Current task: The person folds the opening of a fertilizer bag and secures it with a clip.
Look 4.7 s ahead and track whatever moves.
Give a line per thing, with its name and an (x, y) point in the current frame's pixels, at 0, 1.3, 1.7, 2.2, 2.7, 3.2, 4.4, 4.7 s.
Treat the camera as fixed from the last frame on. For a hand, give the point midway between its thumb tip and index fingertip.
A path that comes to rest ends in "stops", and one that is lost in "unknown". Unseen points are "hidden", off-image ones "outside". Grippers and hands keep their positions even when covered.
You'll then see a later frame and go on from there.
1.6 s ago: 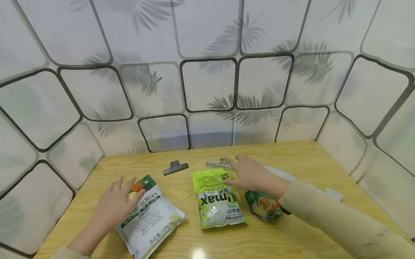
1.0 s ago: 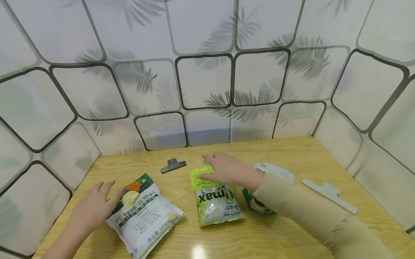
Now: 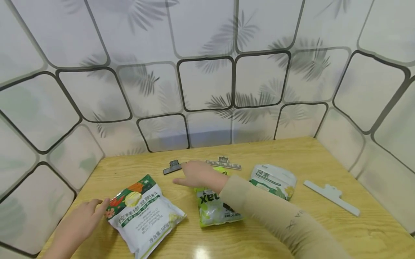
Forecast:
white fertilizer bag with green floral top: (146, 216) (146, 216) (143, 216) (143, 215) (143, 214) (143, 212) (147, 202) (146, 199)
left hand: (105, 201) (110, 219) (111, 222) (112, 219) (115, 218) (116, 211) (118, 192) (117, 187)
right hand: (178, 174) (164, 202) (163, 203) (161, 203) (161, 204) (162, 200) (167, 182) (168, 179)

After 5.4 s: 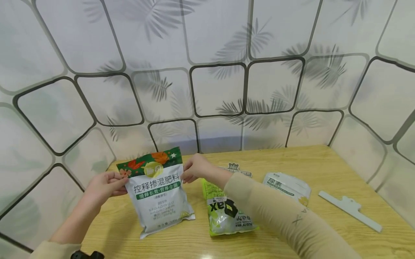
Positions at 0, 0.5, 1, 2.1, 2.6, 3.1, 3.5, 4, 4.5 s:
white fertilizer bag with green floral top: (158, 192) (159, 188) stops
left hand: (129, 180) (130, 176) (129, 173) (128, 178) (129, 176) stops
right hand: (180, 178) (182, 176) (182, 173) (182, 178) (182, 179) (181, 174) (178, 170) (178, 167) (181, 165)

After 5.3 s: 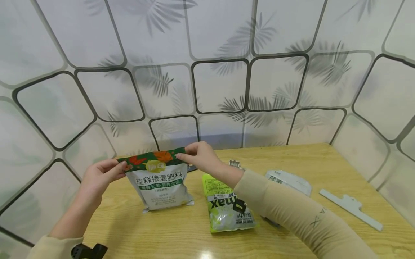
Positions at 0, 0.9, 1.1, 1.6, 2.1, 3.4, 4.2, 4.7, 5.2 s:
left hand: (130, 165) (132, 163) (132, 164) (130, 159) (133, 163) (135, 166) (137, 171) stops
right hand: (185, 158) (185, 158) (185, 158) (178, 153) (176, 153) (178, 157) (180, 159) stops

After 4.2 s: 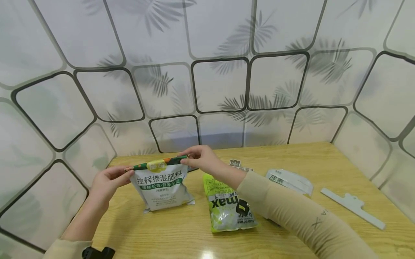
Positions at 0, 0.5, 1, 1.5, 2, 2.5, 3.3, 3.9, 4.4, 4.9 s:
right hand: (180, 159) (181, 159) (183, 158) (183, 160) (183, 160) (182, 160) (182, 155) (182, 148) (184, 147) (187, 150)

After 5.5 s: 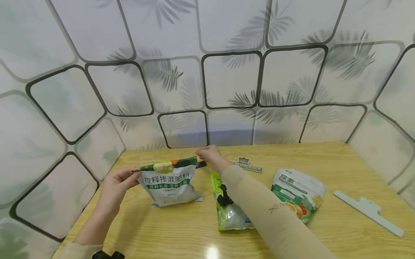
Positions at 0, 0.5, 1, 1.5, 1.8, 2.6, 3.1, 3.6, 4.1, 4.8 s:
right hand: (196, 151) (195, 154) (195, 157) (195, 159) (196, 159) (197, 161) (197, 161) (195, 160) (198, 162) (197, 156)

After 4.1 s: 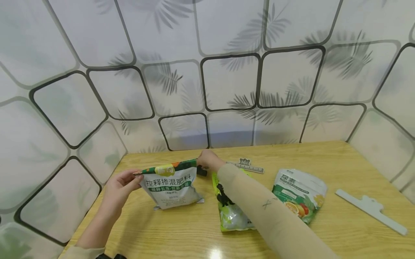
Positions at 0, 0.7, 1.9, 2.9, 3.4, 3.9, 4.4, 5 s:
black bag clip: (201, 170) (203, 165) (206, 162) (207, 165) (208, 164) (206, 162) (204, 156) (198, 151)
right hand: (199, 163) (198, 158) (201, 156) (201, 159) (203, 160) (203, 157) (201, 153) (195, 147)

